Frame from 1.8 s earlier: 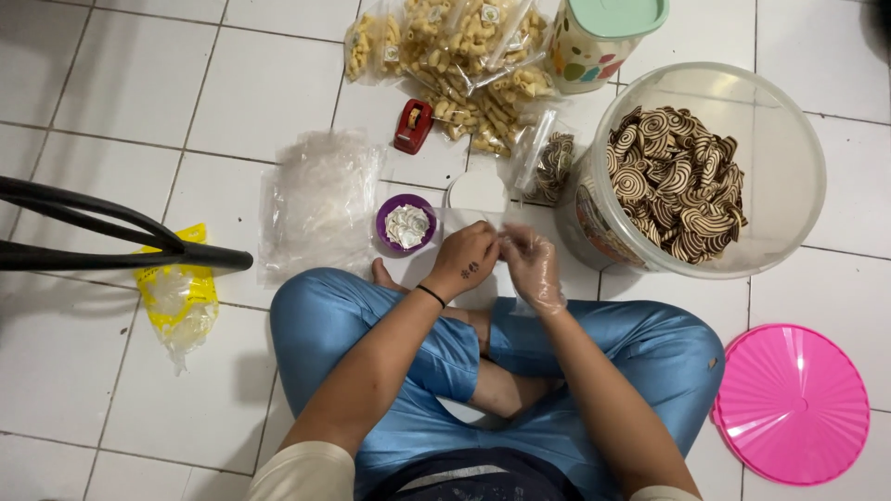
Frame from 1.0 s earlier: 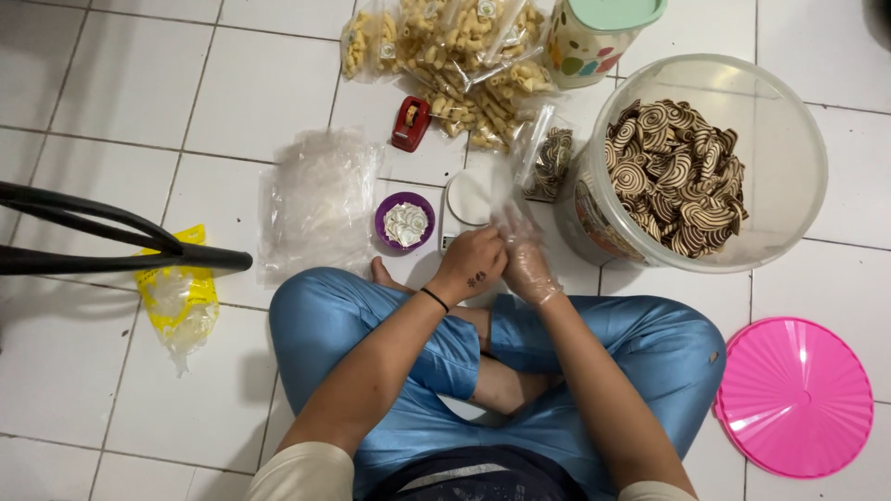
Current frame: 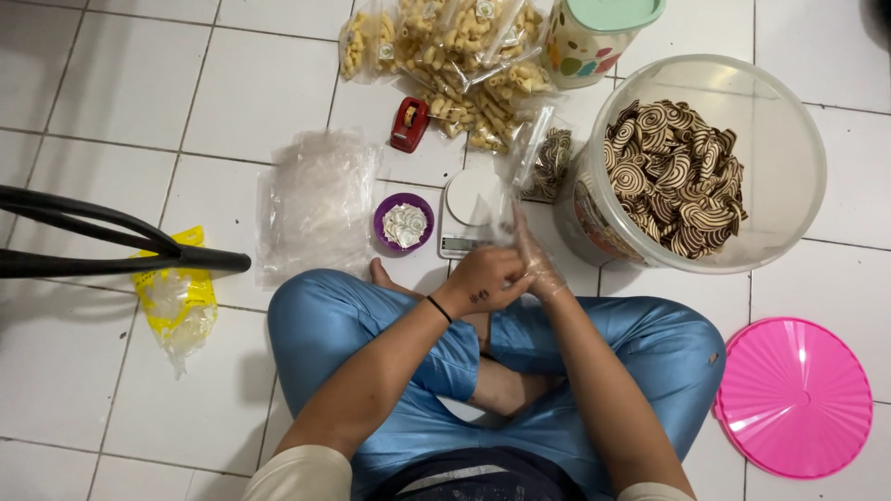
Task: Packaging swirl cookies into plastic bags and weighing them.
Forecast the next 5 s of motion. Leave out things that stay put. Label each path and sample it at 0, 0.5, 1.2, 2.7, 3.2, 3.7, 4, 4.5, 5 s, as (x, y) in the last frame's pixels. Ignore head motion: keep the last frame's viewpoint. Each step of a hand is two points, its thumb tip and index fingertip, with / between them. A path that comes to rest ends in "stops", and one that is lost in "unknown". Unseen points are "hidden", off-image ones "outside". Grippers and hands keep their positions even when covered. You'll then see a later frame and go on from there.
clear plastic bag: (496, 213) (490, 224) (487, 235) (502, 230) (495, 241) (501, 252) (498, 262) (496, 263) (498, 238)
left hand: (524, 266)/(505, 279) (478, 206)/(482, 217) (459, 206)/(470, 223) (453, 202)/(465, 210) (456, 195)/(475, 216) (478, 205)/(483, 229) (479, 205)/(488, 237) (475, 212)/(484, 226) (463, 209)/(474, 215)
right hand: (510, 230)/(514, 199) (481, 256)/(500, 197) (513, 257)/(499, 228) (552, 228)/(556, 230) (524, 252)/(525, 231) (527, 247)/(531, 226) (520, 253)/(516, 239) (523, 247)/(521, 231) (521, 220)/(521, 213)

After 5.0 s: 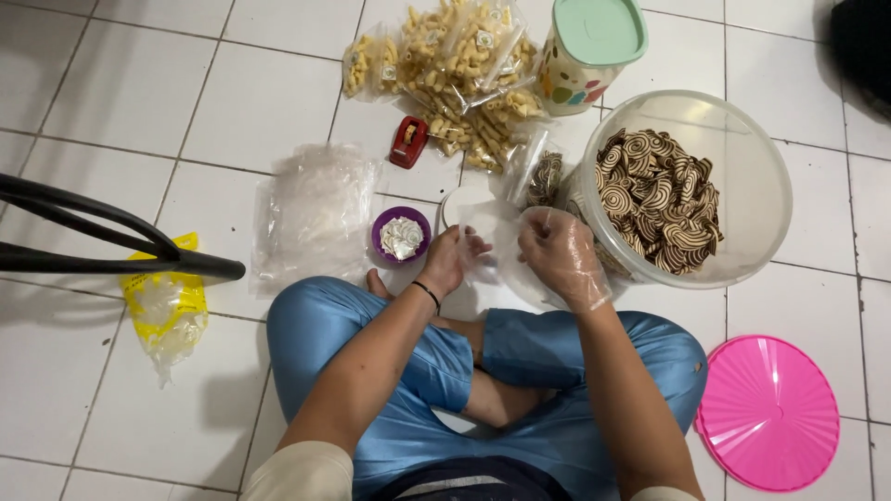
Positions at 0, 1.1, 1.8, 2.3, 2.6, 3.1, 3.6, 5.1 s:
clear plastic bag: (494, 250) (443, 221) (490, 237) (499, 241) (483, 235) (467, 218) (482, 228) (496, 273)
small bunch of swirl cookies: hidden hidden (644, 189) (598, 220) (557, 245) (525, 270) (520, 272) (519, 275)
left hand: (459, 223)/(470, 229) (457, 235)/(466, 233) (459, 228)/(471, 235) (457, 223)/(472, 231) (438, 217)/(454, 221) (413, 200)/(428, 201) (465, 223)/(446, 208) (500, 253)/(501, 251)
right hand: (519, 230)/(520, 224) (605, 222)/(605, 209) (625, 194)/(641, 183) (594, 216)/(593, 191) (545, 247)/(544, 219) (524, 262)/(515, 241) (512, 267)/(511, 257) (510, 277)/(505, 258)

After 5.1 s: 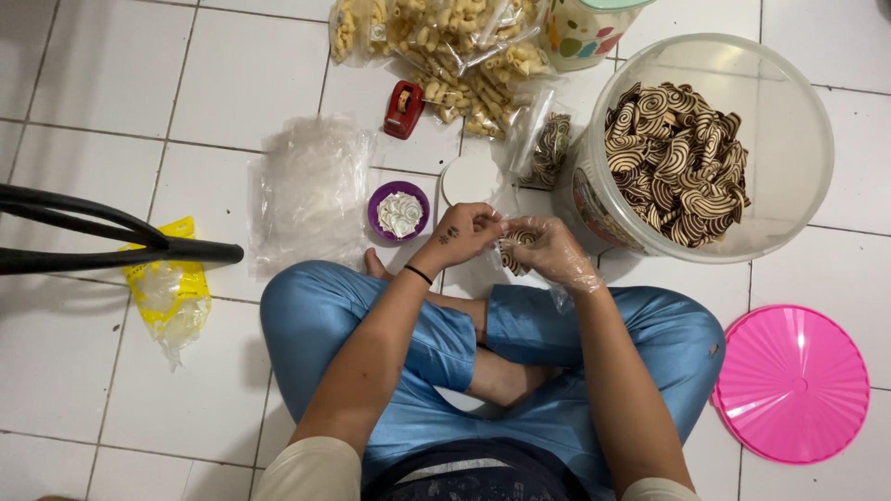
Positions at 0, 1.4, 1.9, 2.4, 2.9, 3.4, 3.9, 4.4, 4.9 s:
clear plastic bag: (494, 248) (514, 243) (514, 236) (512, 228) (508, 228) (496, 191) stops
small bunch of swirl cookies: (518, 249) (539, 222) (522, 217) (511, 213) (492, 203) (475, 194) (468, 205) stops
left hand: (498, 226)/(499, 224) (508, 232)/(514, 218) (502, 219)/(510, 209) (493, 211)/(503, 203) (486, 204)/(497, 196) (436, 162)/(464, 173) (441, 173)/(469, 180) (443, 179)/(472, 187) (444, 180)/(473, 191)
right hand: (509, 252)/(503, 232) (503, 241)/(527, 206) (508, 240)/(520, 224) (516, 226)/(517, 213) (511, 212)/(530, 182) (538, 155)/(534, 162) (623, 142)/(635, 131) (616, 193)/(611, 184) (640, 174)/(639, 165)

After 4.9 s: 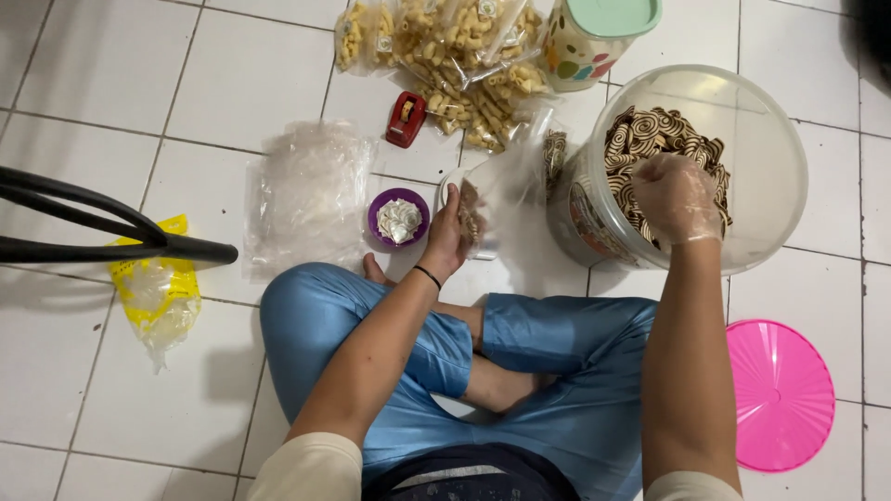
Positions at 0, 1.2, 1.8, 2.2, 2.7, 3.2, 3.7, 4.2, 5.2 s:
clear plastic bag: (494, 198) (502, 209) (502, 215) (501, 215) (498, 224) (501, 221) (503, 216) (498, 214) (491, 203)
small bunch of swirl cookies: (469, 213) (473, 218) (474, 220) (476, 223) (474, 230) (470, 225) (474, 226) (473, 235) (465, 211)
curved swirl cookie: hidden (555, 195) (565, 202) (545, 238) (516, 254) (547, 240) (544, 208) (527, 233) (469, 222)
left hand: (449, 186)/(476, 198) (456, 184)/(478, 200) (464, 191)/(474, 199) (467, 192)/(478, 201) (497, 207)/(486, 217) (458, 182)/(469, 208) (465, 184)/(473, 213) (481, 191)/(480, 210) (444, 184)/(463, 186)
right hand: (638, 187)/(637, 178) (558, 195)/(559, 174) (566, 201)/(568, 184) (540, 234)/(535, 217) (501, 241)/(500, 224) (542, 226)/(543, 216) (545, 205)/(558, 193) (527, 227)/(530, 211) (541, 213)/(551, 184)

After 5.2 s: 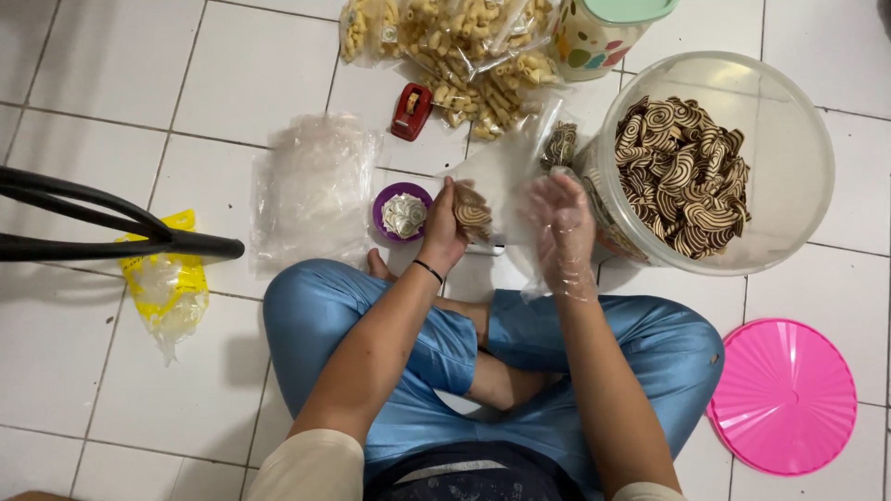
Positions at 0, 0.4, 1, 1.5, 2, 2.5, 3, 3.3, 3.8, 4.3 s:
clear plastic bag: (496, 198) (500, 202) (512, 204) (495, 200) (482, 185) (474, 184) (477, 189) (476, 188) (468, 191) (468, 189)
small bunch of swirl cookies: (469, 206) (477, 208) (486, 213) (470, 226) (473, 198) (459, 193) (461, 195) (459, 194) (450, 193) (447, 189)
curved swirl cookie: (473, 217) (485, 220) (503, 220) (487, 223) (489, 194) (474, 193) (477, 195) (474, 194) (465, 192) (463, 189)
left hand: (447, 179)/(467, 180) (458, 179)/(463, 178) (482, 192)/(478, 190) (468, 197)/(471, 204) (435, 184)/(439, 187) (442, 192)/(446, 192) (442, 196)/(446, 196) (449, 201)/(452, 200) (466, 208)/(452, 219) (464, 206)/(451, 219)
right hand: (544, 209)/(556, 179) (526, 205)/(519, 207) (534, 201)/(529, 203) (506, 220)/(507, 218) (511, 188)/(512, 187) (515, 222)/(519, 215) (509, 249)/(510, 234) (494, 243)/(503, 204) (491, 193)/(508, 198) (501, 200)/(503, 200)

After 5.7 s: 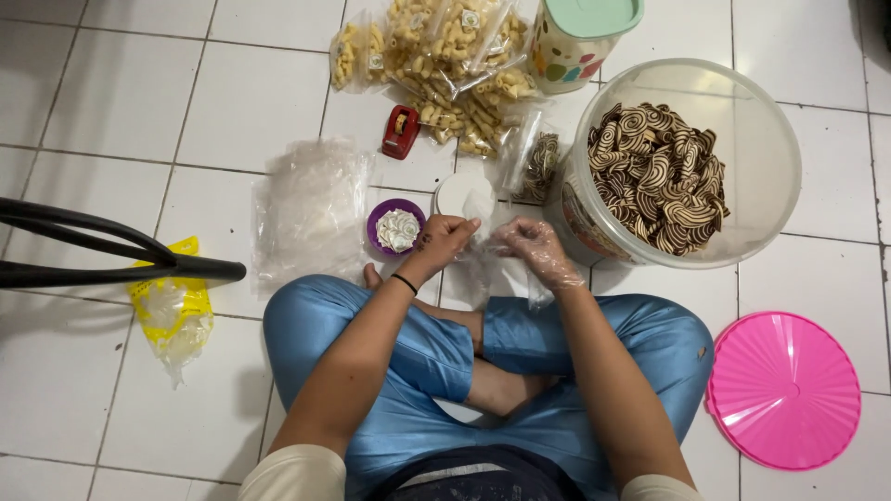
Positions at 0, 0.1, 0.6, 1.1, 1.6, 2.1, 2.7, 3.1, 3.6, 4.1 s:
clear plastic bag: (480, 253) (476, 257) (486, 235) (488, 241) (474, 240) (471, 240) (469, 230) (471, 231) (479, 258) (484, 261)
small bunch of swirl cookies: hidden hidden (490, 229) (462, 241) (455, 240) (454, 239) (450, 231) (450, 232) (462, 252) (476, 275)
curved swirl cookie: hidden hidden (494, 222) (464, 220) (458, 218) (455, 219) (448, 211) (446, 213) hidden hidden
left hand: (477, 223)/(459, 250) (482, 233)/(462, 254) (446, 199)/(447, 225) (458, 197)/(474, 218) (449, 198)/(462, 214) (447, 195)/(460, 213) (431, 191)/(455, 210) (425, 193)/(436, 206) (492, 219)/(470, 233) (497, 231)/(488, 251)
right hand: (497, 232)/(499, 237) (492, 234)/(492, 234) (506, 227)/(510, 229) (511, 225)/(517, 224) (620, 186)/(642, 161) (613, 175)/(604, 159) (606, 152)/(612, 129) (497, 227)/(495, 232) (480, 252)/(490, 252) (479, 259)/(492, 259)

